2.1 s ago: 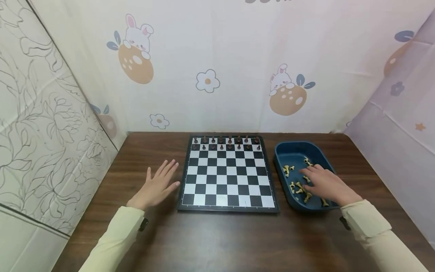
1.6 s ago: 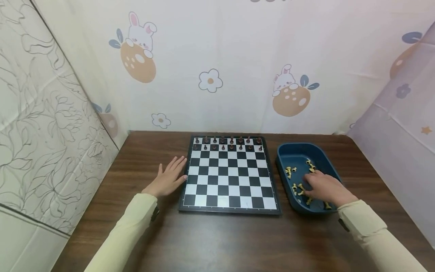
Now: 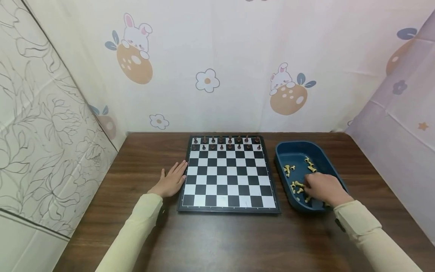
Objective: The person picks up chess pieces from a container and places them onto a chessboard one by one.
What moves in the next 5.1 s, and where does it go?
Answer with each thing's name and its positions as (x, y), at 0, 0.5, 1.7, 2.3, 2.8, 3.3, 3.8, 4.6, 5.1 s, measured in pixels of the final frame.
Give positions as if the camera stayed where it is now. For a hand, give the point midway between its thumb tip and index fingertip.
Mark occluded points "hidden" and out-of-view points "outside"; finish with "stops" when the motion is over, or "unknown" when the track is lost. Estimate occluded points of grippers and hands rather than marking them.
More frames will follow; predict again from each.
cream chess king: (299, 184) (302, 184) (279, 174) (258, 180) (248, 187) (239, 194) (234, 198) stops
right hand: (314, 190) (313, 185) (289, 172) (267, 179) (256, 185) (247, 192) (241, 197) (241, 198) (248, 193)

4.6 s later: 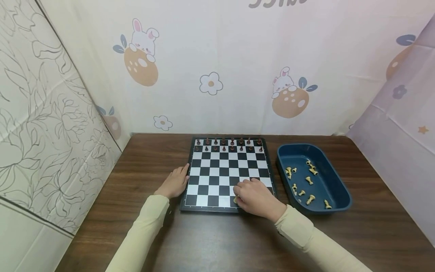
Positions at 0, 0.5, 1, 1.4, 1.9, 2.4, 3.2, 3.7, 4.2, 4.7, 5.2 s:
right hand: (244, 198) (250, 193) (271, 184) (292, 175) (302, 172) (302, 169) (304, 171) (304, 171) (307, 169) (308, 168) (301, 169)

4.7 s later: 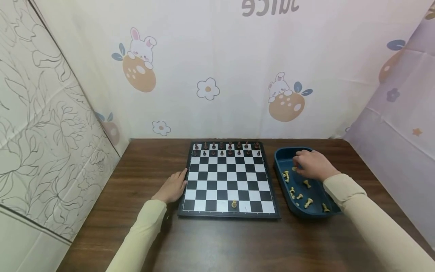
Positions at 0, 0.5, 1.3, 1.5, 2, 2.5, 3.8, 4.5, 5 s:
cream chess pawn: (295, 168) (289, 171) (270, 183) (268, 188) (266, 195) stops
right hand: (304, 171) (298, 171) (276, 183) (274, 188) (272, 195) (271, 195) (304, 175) (314, 185) (315, 187)

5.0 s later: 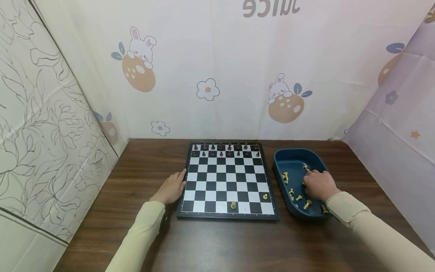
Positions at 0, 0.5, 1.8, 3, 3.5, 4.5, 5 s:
cream chess rook: (304, 184) (303, 184) (286, 183) (266, 206) stops
right hand: (315, 189) (315, 188) (294, 182) (272, 208) (276, 201) (309, 184) (299, 197)

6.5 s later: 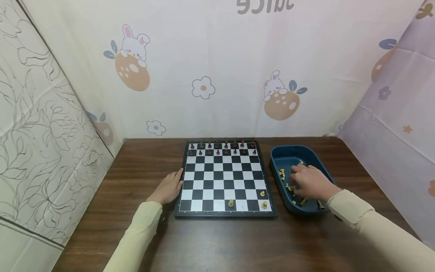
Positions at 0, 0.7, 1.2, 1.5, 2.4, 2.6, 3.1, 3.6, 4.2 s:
cream chess knight: (289, 187) (290, 179) (270, 189) (259, 199) (253, 204) stops
right hand: (300, 191) (299, 180) (276, 189) (266, 200) (258, 203) (259, 202) (267, 194) (291, 173) (299, 181)

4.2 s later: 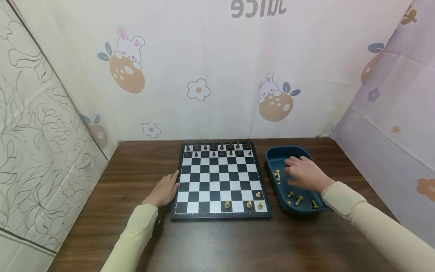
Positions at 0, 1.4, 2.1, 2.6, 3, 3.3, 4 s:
cream chess pawn: (290, 194) (289, 193) (288, 182) (279, 170) (266, 174) (252, 185) (248, 192)
right hand: (294, 180) (294, 193) (296, 184) (288, 171) (274, 175) (259, 186) (253, 193)

